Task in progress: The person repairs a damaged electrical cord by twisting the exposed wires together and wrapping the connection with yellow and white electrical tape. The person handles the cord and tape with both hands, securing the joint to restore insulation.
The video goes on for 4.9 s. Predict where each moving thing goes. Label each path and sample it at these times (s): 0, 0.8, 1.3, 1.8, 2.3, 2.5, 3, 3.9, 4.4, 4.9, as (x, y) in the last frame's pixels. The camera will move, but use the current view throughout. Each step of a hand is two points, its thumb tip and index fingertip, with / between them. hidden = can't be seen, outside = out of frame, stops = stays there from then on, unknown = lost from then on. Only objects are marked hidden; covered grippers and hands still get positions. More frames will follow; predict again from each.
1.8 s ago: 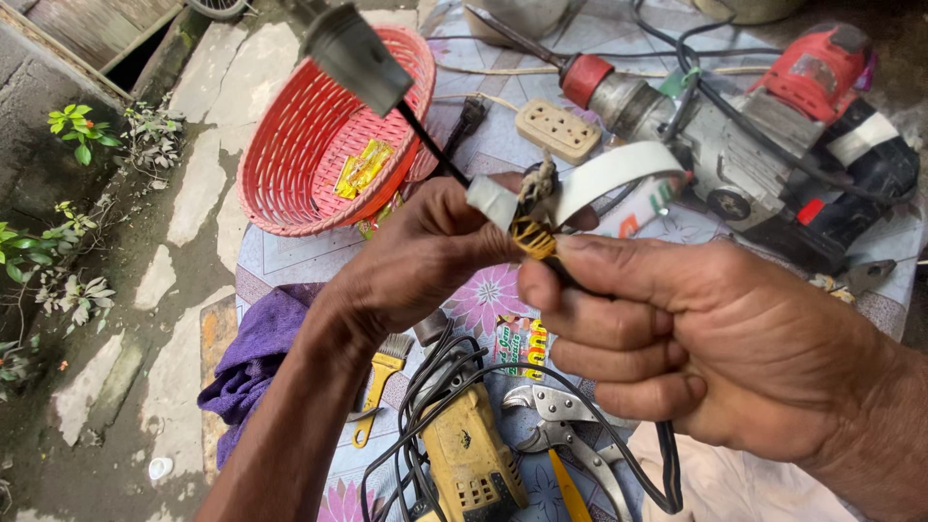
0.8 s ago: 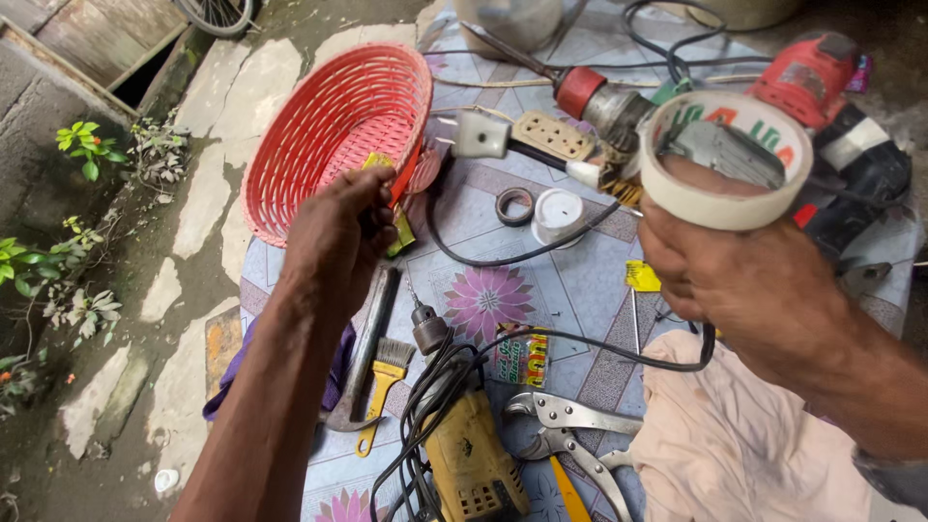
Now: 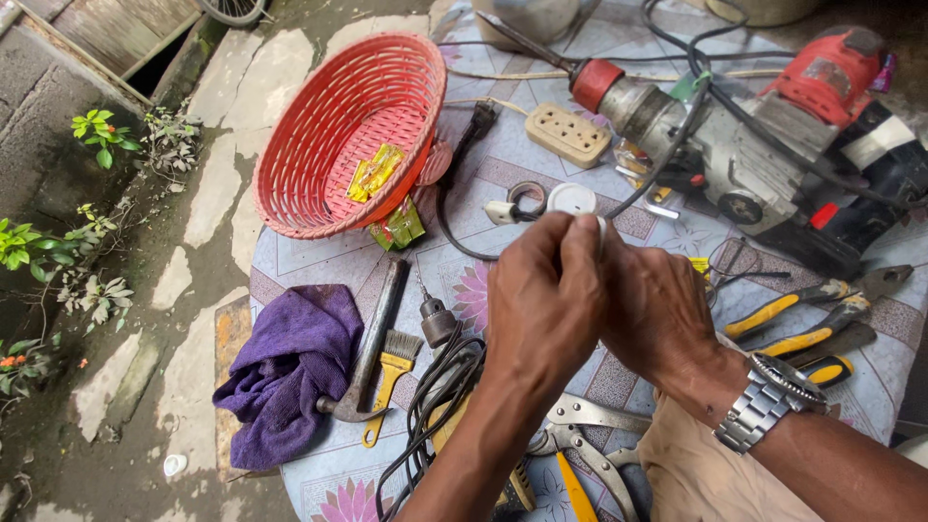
black power cord with grey plug: (502, 213) (549, 255) (554, 261) (538, 275) (563, 273) (559, 268) (548, 251) (544, 275) (573, 297) (549, 266)
roll of white tape: (599, 232) (536, 288) hidden hidden hidden (584, 244) (602, 224) (581, 228) (572, 273) (540, 292)
left hand: (582, 225)/(588, 257) (550, 247)/(548, 286) (542, 261)/(544, 299) (520, 279)/(530, 298) (544, 279)/(553, 295) (545, 278)/(560, 295) (544, 261)/(573, 242) (513, 269)/(511, 250) (555, 254)/(556, 270) (529, 253)/(522, 281)
right hand: (582, 266)/(592, 234) (583, 253)/(586, 276) (581, 261)/(570, 295) (578, 291)/(539, 314) (598, 297)/(581, 330) (605, 287)/(600, 325) (584, 275)/(579, 307) (596, 294)/(602, 302) (583, 305)/(571, 328) (574, 284)/(567, 316)

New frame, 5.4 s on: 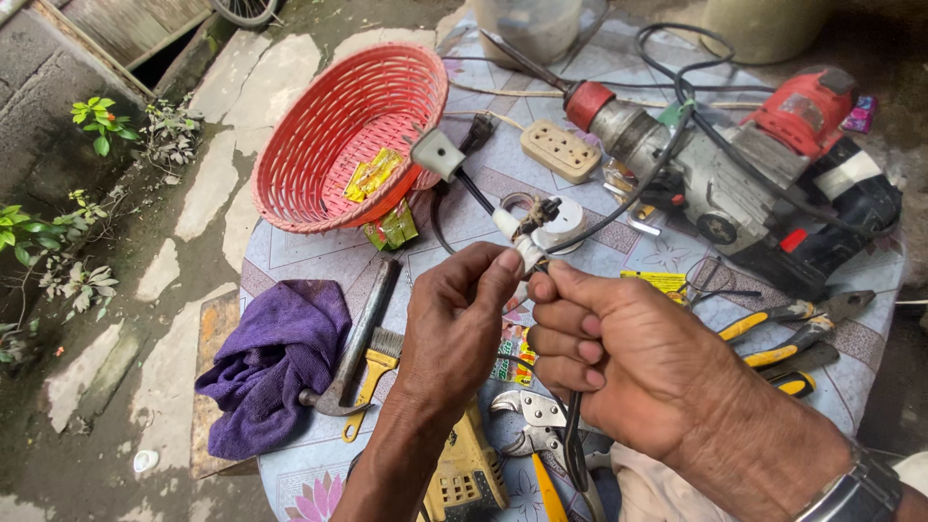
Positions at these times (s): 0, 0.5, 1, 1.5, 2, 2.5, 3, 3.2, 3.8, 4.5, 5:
black power cord with grey plug: (529, 251) (528, 250) (544, 256) (469, 218) (545, 243) (545, 266) (542, 256) (546, 255) (544, 252) (547, 248) (537, 227)
roll of white tape: (552, 266) (584, 246) (615, 221) (591, 226) (525, 287) (529, 355) (524, 326) (527, 330) (525, 340) (518, 336) (581, 239)
left hand: (513, 255)/(530, 273) (523, 270)/(551, 258) (541, 256)/(537, 247) (609, 231)/(580, 204) (506, 236)/(504, 291) (552, 266)/(552, 304) (552, 274)/(543, 284) (555, 270)/(551, 285) (544, 257)/(563, 265) (544, 262)/(571, 266) (541, 254)/(559, 231)
right hand: (554, 262)/(550, 295) (553, 277)/(546, 300) (570, 277)/(593, 302) (578, 296)/(562, 300) (584, 273)/(592, 287) (586, 279)/(577, 296) (579, 301)/(566, 317) (577, 292)/(560, 319) (573, 283)/(560, 308) (586, 296)/(568, 316) (583, 279)/(569, 304)

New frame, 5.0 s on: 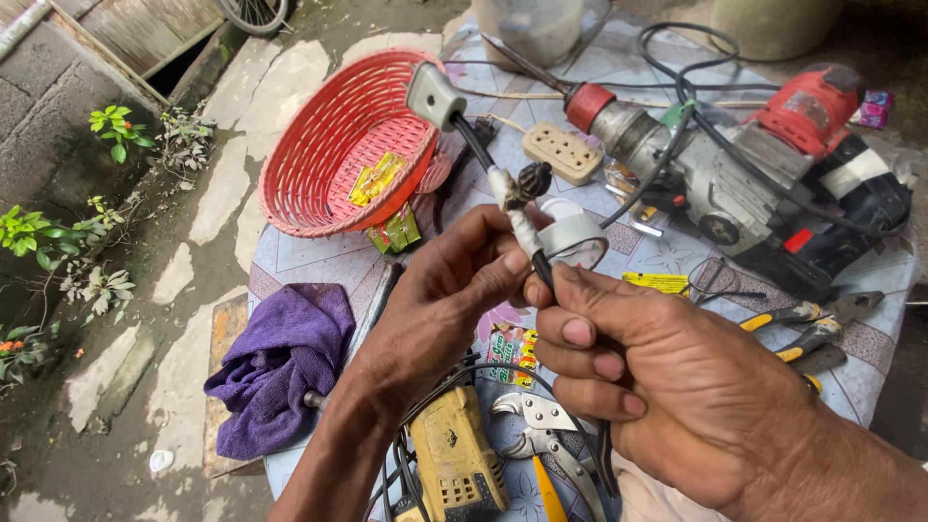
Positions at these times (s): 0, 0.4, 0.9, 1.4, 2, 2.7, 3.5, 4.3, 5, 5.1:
black power cord with grey plug: (525, 232) (545, 223) (559, 196) (596, 181) (599, 201) (565, 205) (562, 225) (555, 239) (539, 175) (541, 176)
roll of white tape: (568, 244) (629, 225) (629, 258) (636, 257) (607, 265) (597, 248) (586, 228) (633, 202) (652, 255) (664, 256)
left hand: (528, 259)/(548, 236) (549, 242)/(577, 215) (572, 215)/(603, 185) (532, 206)/(537, 212) (582, 225)/(569, 237) (562, 239)/(556, 256) (552, 251)/(557, 254) (573, 263)/(596, 238) (613, 244)/(594, 226) (699, 263)/(642, 246)
right hand: (572, 283)/(559, 308) (587, 276)/(559, 305) (607, 258)/(611, 277) (640, 230)/(643, 232) (623, 225)/(607, 251) (592, 228)/(573, 270) (607, 246)/(573, 280) (599, 272)/(568, 310) (635, 275)/(621, 302) (644, 274)/(619, 292)

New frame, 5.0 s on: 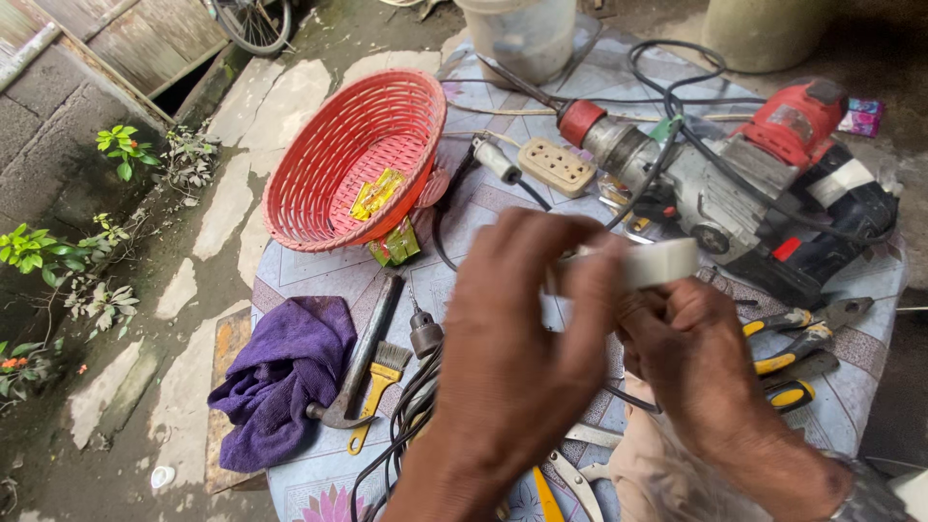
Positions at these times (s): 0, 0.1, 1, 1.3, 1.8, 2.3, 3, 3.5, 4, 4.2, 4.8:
black power cord with grey plug: (529, 191) (531, 192) (589, 235) (589, 239) (582, 237) (610, 193) (603, 224) (589, 260) (590, 266) (591, 260) (564, 239)
roll of white tape: (631, 267) (643, 268) hidden hidden hidden hidden hidden (643, 240) (686, 261) (664, 238) hidden
left hand: (593, 257)/(577, 240) (675, 273)/(623, 258) (585, 244)/(577, 268) (582, 257)/(574, 279) (581, 258)/(576, 272) (614, 217)/(595, 232) (602, 251)/(585, 257) (591, 285)/(608, 278) (584, 270)/(536, 256) (571, 262)/(541, 264) (591, 269)/(565, 292)
right hand: (624, 286)/(611, 312) (632, 284)/(609, 302) (610, 271)/(582, 243) (619, 279)/(582, 247) (617, 270)/(597, 270) (637, 225)/(617, 211) (645, 259)/(625, 272) (634, 310)/(615, 305) (624, 303)/(611, 302) (632, 299)/(619, 294) (596, 302)/(576, 292)

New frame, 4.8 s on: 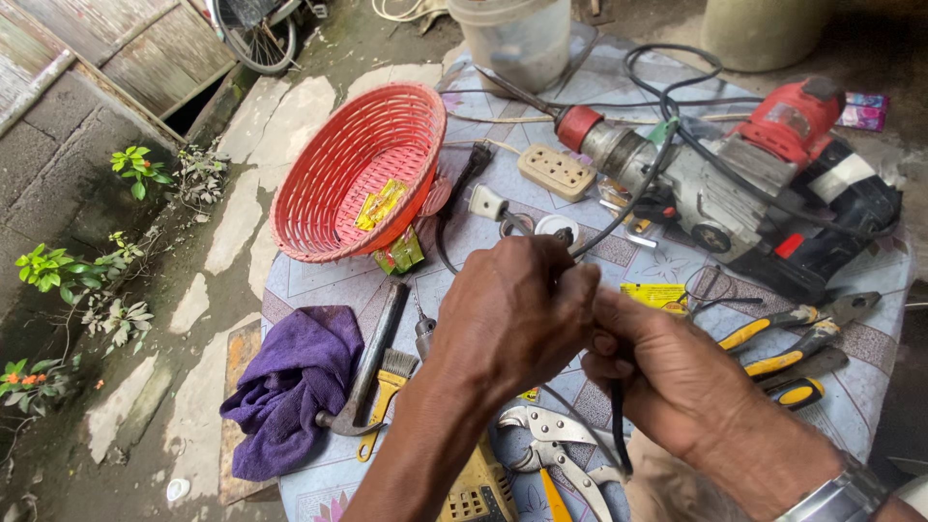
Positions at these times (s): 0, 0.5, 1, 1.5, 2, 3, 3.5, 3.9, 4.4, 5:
black power cord with grey plug: (563, 241) (560, 246) (566, 260) (569, 223) (563, 234) (536, 251) (556, 277) (578, 261) (528, 173) (590, 243)
roll of white tape: hidden hidden hidden hidden hidden hidden (587, 268) (648, 246) hidden hidden
left hand: (588, 268)/(564, 292) (574, 260)/(540, 297) (571, 268)/(560, 291) (573, 238)/(566, 250) (563, 259)/(563, 279) (531, 270)/(528, 277) (553, 310)/(548, 319) (574, 292)/(570, 283) (624, 199)/(602, 232) (583, 249)/(539, 262)
right hand: (596, 301)/(577, 292) (584, 291)/(565, 274) (606, 275)/(608, 255) (610, 271)/(572, 240) (600, 297)/(560, 254) (579, 311)/(575, 309) (606, 348)/(606, 338) (614, 308)/(604, 321) (626, 297)/(620, 287) (616, 279)/(583, 256)

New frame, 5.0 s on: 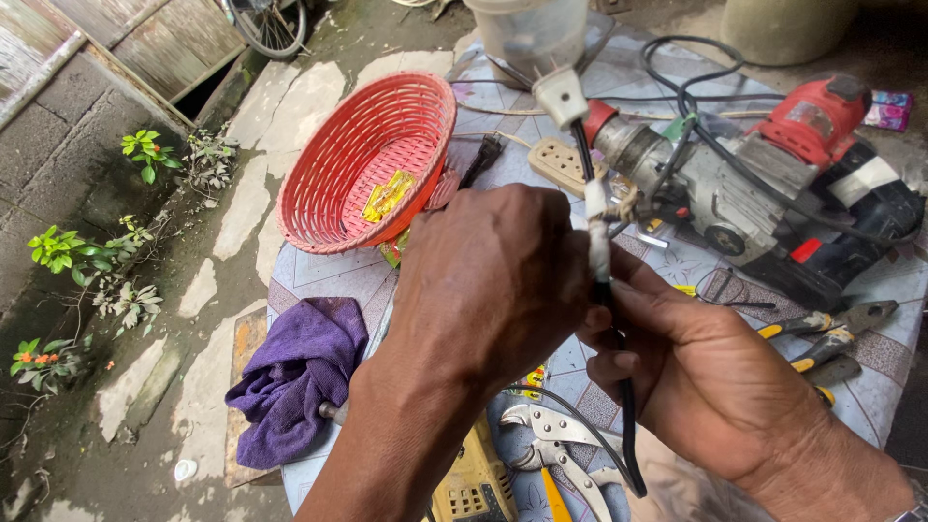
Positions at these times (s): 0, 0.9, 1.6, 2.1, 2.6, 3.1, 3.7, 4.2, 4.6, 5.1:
black power cord with grey plug: (599, 246) (613, 234) (612, 243) (594, 248) (650, 389) (598, 240) (580, 257) (594, 246) (580, 236) (584, 251)
roll of white tape: hidden hidden (637, 236) (672, 241) (607, 244) (550, 246) hidden hidden hidden (656, 229)
left hand: (591, 255)/(546, 266) (592, 251)/(576, 270) (597, 246)/(597, 239) (595, 231)/(614, 215) (681, 194)/(635, 153) (568, 229)/(529, 276) (581, 257)/(553, 282) (590, 237)/(591, 262) (566, 235)/(568, 232) (567, 235)/(576, 221)
right hand: (624, 284)/(592, 259) (639, 251)/(616, 257) (640, 281)/(634, 300) (632, 279)/(598, 287) (622, 300)/(613, 294) (622, 279)/(600, 284) (595, 277)/(584, 306) (624, 262)/(602, 293) (608, 253)/(594, 289) (606, 270)/(618, 302)

